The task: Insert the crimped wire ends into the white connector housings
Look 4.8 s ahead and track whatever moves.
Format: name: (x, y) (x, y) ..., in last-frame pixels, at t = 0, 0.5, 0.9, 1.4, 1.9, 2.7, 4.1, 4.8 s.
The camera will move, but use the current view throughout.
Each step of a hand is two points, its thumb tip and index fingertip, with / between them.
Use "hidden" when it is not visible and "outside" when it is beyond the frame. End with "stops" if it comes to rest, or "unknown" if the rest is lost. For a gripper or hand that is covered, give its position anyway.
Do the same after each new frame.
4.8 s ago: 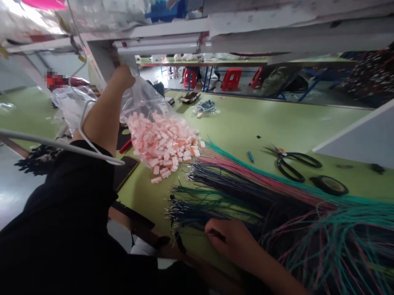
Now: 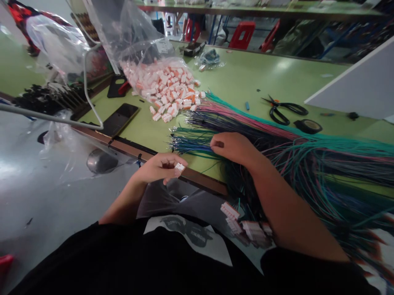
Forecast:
white and orange connector housing: (180, 168) (181, 159) (179, 154) (184, 149) (182, 146) (183, 147) (187, 166) (186, 149)
dark green crimped wire: hidden (223, 142) (187, 158) (195, 150) (194, 152) (194, 153) (206, 174) (202, 164)
black crimped wire: hidden hidden hidden hidden hidden hidden (223, 128) (198, 148)
left hand: (182, 173)/(187, 167) (185, 161)/(187, 156) (184, 156)/(186, 153) (188, 152)/(188, 145) (185, 149)/(187, 142) (187, 151)/(188, 144) (188, 171)/(193, 164) (188, 152)/(189, 145)
right hand: (215, 147)/(214, 150) (226, 142)/(227, 147) (186, 157)/(182, 162) (197, 149)/(195, 152) (198, 150)/(196, 157) (195, 153)/(197, 160) (224, 129)/(220, 128) (201, 147)/(197, 151)

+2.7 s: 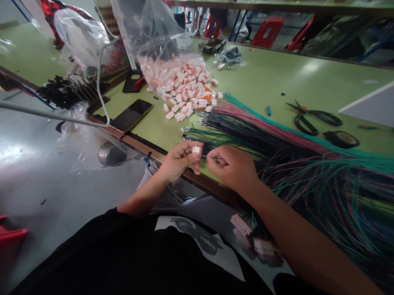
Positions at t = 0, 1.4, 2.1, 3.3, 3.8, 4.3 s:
white and orange connector housing: (196, 150) (199, 171) (199, 152) stops
dark green crimped wire: (207, 157) (220, 182) (215, 170) hidden hidden hidden
black crimped wire: hidden (240, 133) (212, 153) (206, 158) stops
left hand: (201, 155)/(202, 147) (200, 177)/(206, 170) (201, 156)/(202, 149) (203, 158)/(198, 151) stops
right hand: (209, 157)/(210, 165) (242, 134)/(237, 133) (216, 153)/(211, 155) (211, 159)/(211, 166) stops

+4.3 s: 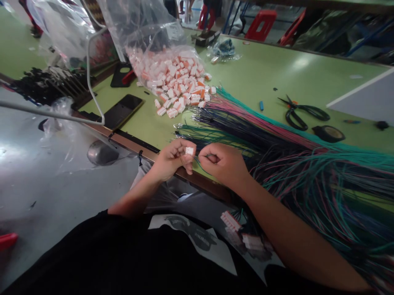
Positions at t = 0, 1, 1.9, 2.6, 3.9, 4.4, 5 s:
black crimped wire: hidden hidden (244, 128) (203, 151) (201, 155) hidden hidden
right hand: (203, 157)/(203, 163) (200, 156)/(199, 162) (247, 131)/(245, 129) (206, 150)/(202, 154) (203, 158)/(204, 162) (240, 128)/(232, 131) (248, 125)/(239, 125)

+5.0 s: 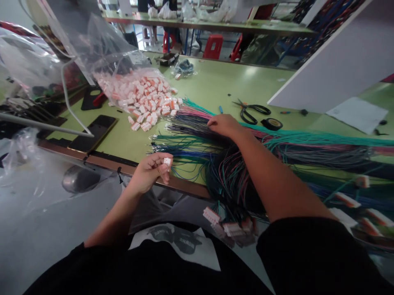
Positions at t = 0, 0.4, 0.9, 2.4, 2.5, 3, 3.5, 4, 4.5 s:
gray crimped wire: hidden (206, 124) (212, 122) (176, 155) (174, 157) (172, 159) (172, 155) (172, 155) hidden
right hand: (212, 127)/(206, 127) (208, 129)/(205, 126) (213, 124)/(210, 126) (180, 156)/(182, 160) (178, 158)/(180, 162) (175, 160)/(177, 164) (174, 156)/(174, 160) (174, 157)/(174, 161) (216, 122)/(213, 122)

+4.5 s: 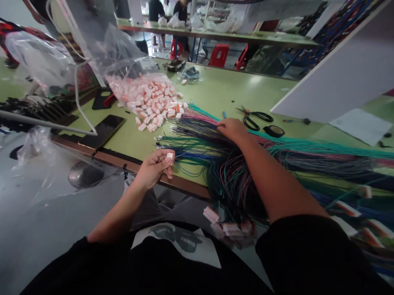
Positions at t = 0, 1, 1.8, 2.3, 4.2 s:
gray crimped wire: (217, 125) (239, 104) (180, 153) (181, 156) hidden
right hand: (219, 126)/(216, 126) (237, 111)/(236, 117) (184, 154)/(182, 157) (186, 155)/(186, 160) (243, 133)/(239, 134)

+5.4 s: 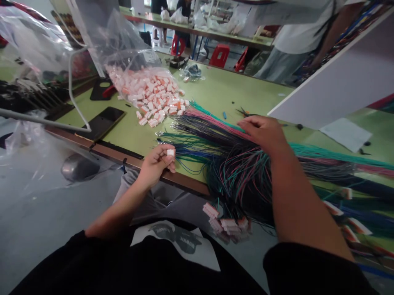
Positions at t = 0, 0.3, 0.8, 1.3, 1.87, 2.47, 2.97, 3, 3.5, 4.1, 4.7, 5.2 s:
pink crimped wire: (238, 124) (187, 146) (186, 151) (185, 153) (182, 156) (178, 156) (184, 152) (184, 152) (184, 150) (186, 150) (184, 154) (183, 154)
teal crimped wire: hidden hidden hidden hidden hidden hidden (263, 133) (263, 133) (276, 131) (296, 124) (197, 142) (185, 149)
left hand: (178, 154)/(173, 150) (177, 155)/(175, 149) (178, 155)/(178, 150) (179, 156)/(178, 151) (183, 158)/(181, 155) (177, 160)/(175, 155) (173, 153)/(168, 150) (173, 153)/(168, 149) (174, 154)/(169, 149) (173, 152)/(170, 149) (175, 154)/(173, 149) (176, 155)/(176, 150)
right hand: (239, 123)/(238, 129) (192, 149)/(187, 144) (191, 151)/(188, 156) (190, 154)/(189, 159) (185, 154)/(185, 160) (178, 154)/(177, 161) unknown

